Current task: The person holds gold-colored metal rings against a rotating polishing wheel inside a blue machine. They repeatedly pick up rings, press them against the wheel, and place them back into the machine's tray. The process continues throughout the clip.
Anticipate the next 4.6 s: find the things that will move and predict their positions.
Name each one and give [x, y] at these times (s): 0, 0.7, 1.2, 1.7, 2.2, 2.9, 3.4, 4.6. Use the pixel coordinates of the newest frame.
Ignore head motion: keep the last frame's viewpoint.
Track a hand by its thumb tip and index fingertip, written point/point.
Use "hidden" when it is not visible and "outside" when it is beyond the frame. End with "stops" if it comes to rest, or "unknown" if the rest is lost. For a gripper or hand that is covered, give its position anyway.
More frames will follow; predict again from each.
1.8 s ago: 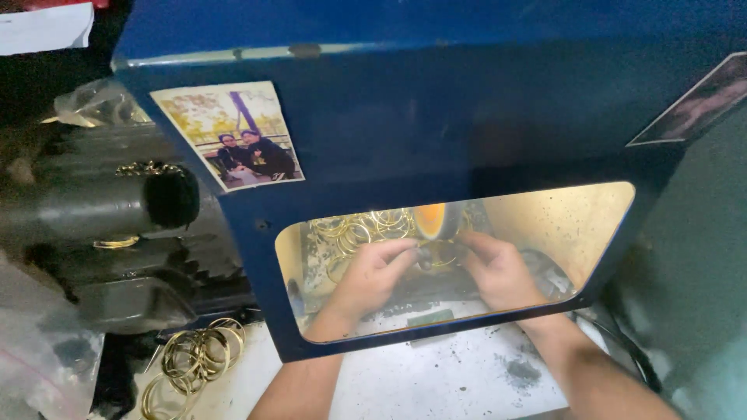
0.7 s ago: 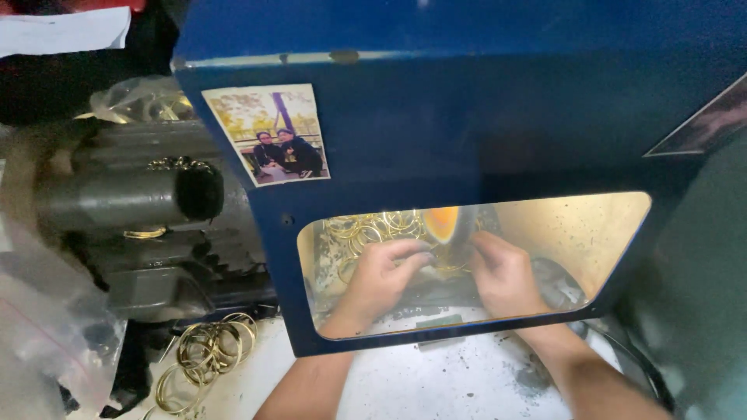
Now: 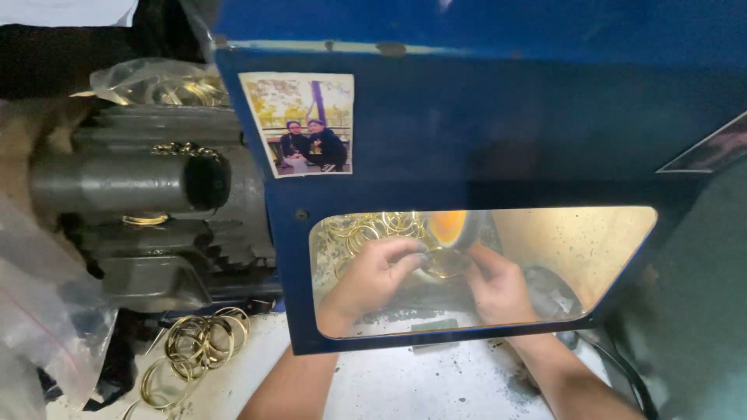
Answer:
left hand: [424, 256]/[431, 250] [449, 285]/[441, 260] [434, 267]/[436, 259] [429, 247]/[437, 249] [434, 261]/[440, 245] [427, 250]/[435, 244] [437, 263]/[430, 248] [437, 253]/[416, 247]
right hand: [460, 260]/[445, 247] [441, 279]/[440, 274] [452, 269]/[456, 254] [452, 260]/[452, 248] [460, 270]/[459, 251] [451, 272]/[449, 258] [461, 303]/[440, 283] [473, 298]/[454, 271]

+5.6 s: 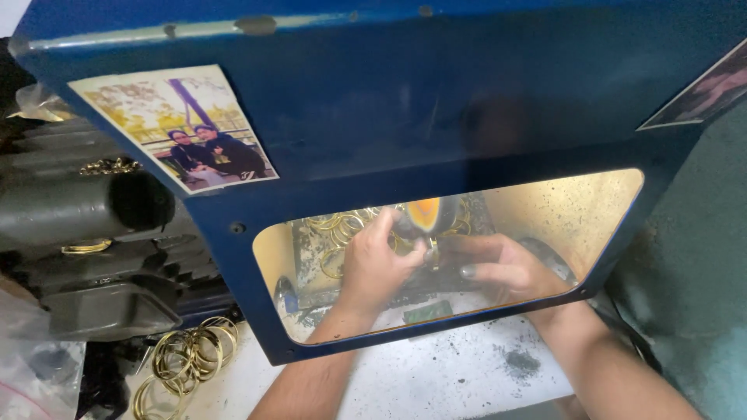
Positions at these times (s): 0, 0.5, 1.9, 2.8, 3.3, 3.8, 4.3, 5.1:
gold bangle: [433, 252] [434, 252] [423, 245] [435, 308] [439, 320] [437, 328] [411, 323] [382, 271]
left hand: [424, 246]/[407, 228] [427, 249]/[417, 235] [402, 245]/[411, 231] [437, 317]/[455, 269] [437, 315]/[439, 266] [433, 313]/[440, 262] [425, 330]/[449, 274] [384, 271]/[389, 258]
right hand: [454, 277]/[432, 247] [452, 276]/[428, 251] [440, 255]/[441, 246] [465, 332]/[444, 333] [469, 355]/[501, 332] [481, 358]/[440, 346] [480, 334]/[438, 305] [430, 345]/[404, 305]

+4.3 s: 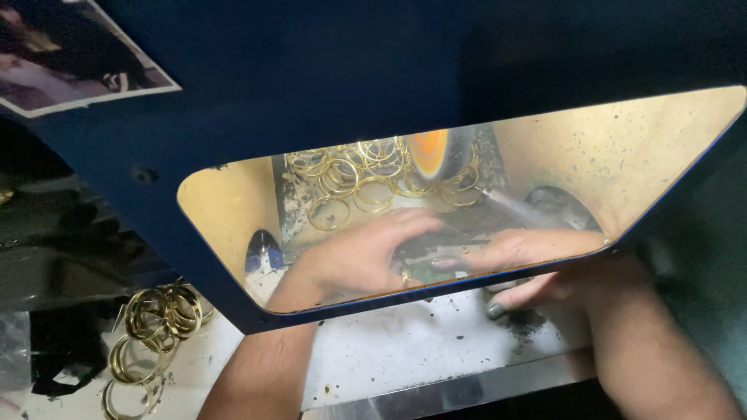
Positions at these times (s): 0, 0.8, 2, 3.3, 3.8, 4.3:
gold bangle: [407, 281] [376, 224] [132, 387] hidden hidden hidden
gold bangle: hidden hidden hidden [378, 175] [426, 202] [431, 197]
green polishing compound block: [430, 273] [430, 273] [436, 246] [448, 221] [445, 254] [445, 254]
left hand: [422, 288]/[452, 228] [378, 225]/[385, 210] [171, 413]/[145, 413] [375, 189]/[373, 175] [401, 223]/[412, 205] [423, 205]/[433, 197]
right hand: [483, 293]/[438, 260] [427, 305]/[400, 262] [432, 273]/[415, 240] [442, 235]/[435, 201] [438, 216]/[451, 177] [446, 204]/[441, 185]

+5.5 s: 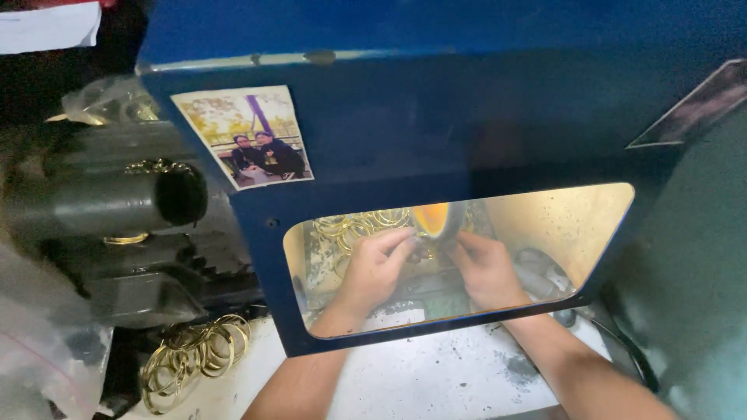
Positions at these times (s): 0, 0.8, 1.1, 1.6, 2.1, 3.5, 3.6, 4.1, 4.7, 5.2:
gold bangle: [434, 250] [439, 250] [439, 249] [437, 247] [411, 253] [413, 255] [426, 260] [447, 250] [438, 249] [437, 254]
left hand: [416, 242]/[427, 237] [418, 238]/[424, 238] [415, 235]/[421, 241] [417, 241]/[421, 237] [414, 260]/[416, 245] [419, 263]/[419, 253] [423, 269]/[418, 261] [433, 247]/[440, 236] [415, 241]/[425, 231] [417, 253]/[427, 241]
right hand: [448, 242]/[434, 237] [454, 251]/[440, 239] [445, 248]/[438, 247] [445, 246]/[437, 240] [435, 311]/[428, 279] [430, 282]/[442, 247] [429, 276]/[441, 243] [459, 246]/[456, 233] [447, 247]/[445, 232] [456, 256]/[455, 252]

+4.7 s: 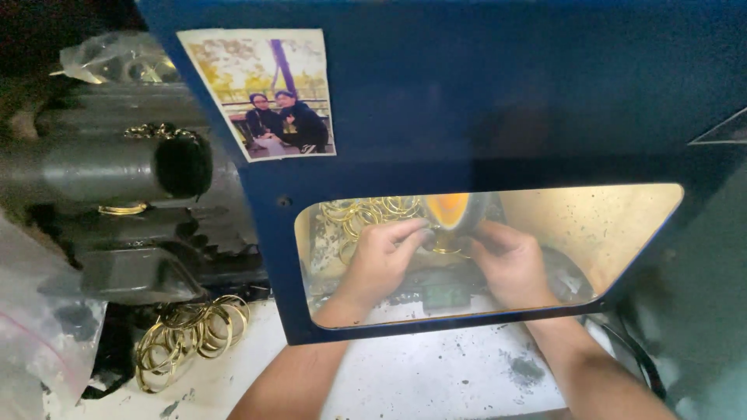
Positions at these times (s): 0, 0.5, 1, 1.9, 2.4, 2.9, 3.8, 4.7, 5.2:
left hand: [425, 233]/[436, 223] [428, 246]/[439, 234] [417, 223]/[426, 217] [419, 229]/[427, 221] [423, 228]/[431, 221] [425, 240]/[435, 230] [438, 240]/[445, 246] [438, 246]/[445, 253] [439, 251]/[432, 267]
right hand: [457, 241]/[456, 226] [467, 251]/[466, 247] [452, 249]/[444, 239] [456, 245]/[445, 234] [459, 244]/[451, 248] [460, 263]/[453, 252] [447, 265]/[440, 255] [443, 257]/[439, 253] [444, 259]/[439, 258]

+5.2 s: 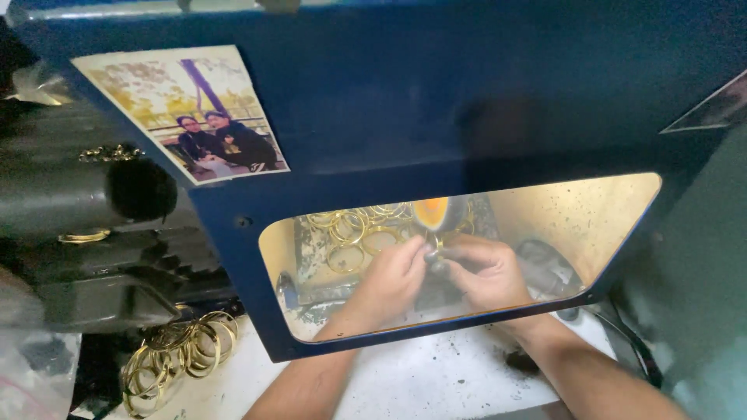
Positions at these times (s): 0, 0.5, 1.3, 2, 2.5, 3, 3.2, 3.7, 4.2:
gold bangle: [438, 252] [441, 255] [435, 257] [446, 254] [440, 253] [438, 250] [447, 271] [447, 334] [446, 336]
left hand: [427, 250]/[422, 266] [426, 253]/[428, 273] [428, 254]/[439, 275] [435, 255]/[422, 279] [430, 252]/[442, 275] [422, 253]/[433, 274] [437, 267]/[447, 277] [437, 326]/[444, 307] [436, 326]/[445, 307]
right hand: [431, 259]/[426, 258] [433, 253]/[433, 250] [432, 257]/[427, 260] [445, 277]/[439, 269] [430, 252]/[430, 251] [425, 244]/[427, 255] [454, 294]/[459, 296] [449, 339]/[471, 345] [448, 346]/[465, 351]

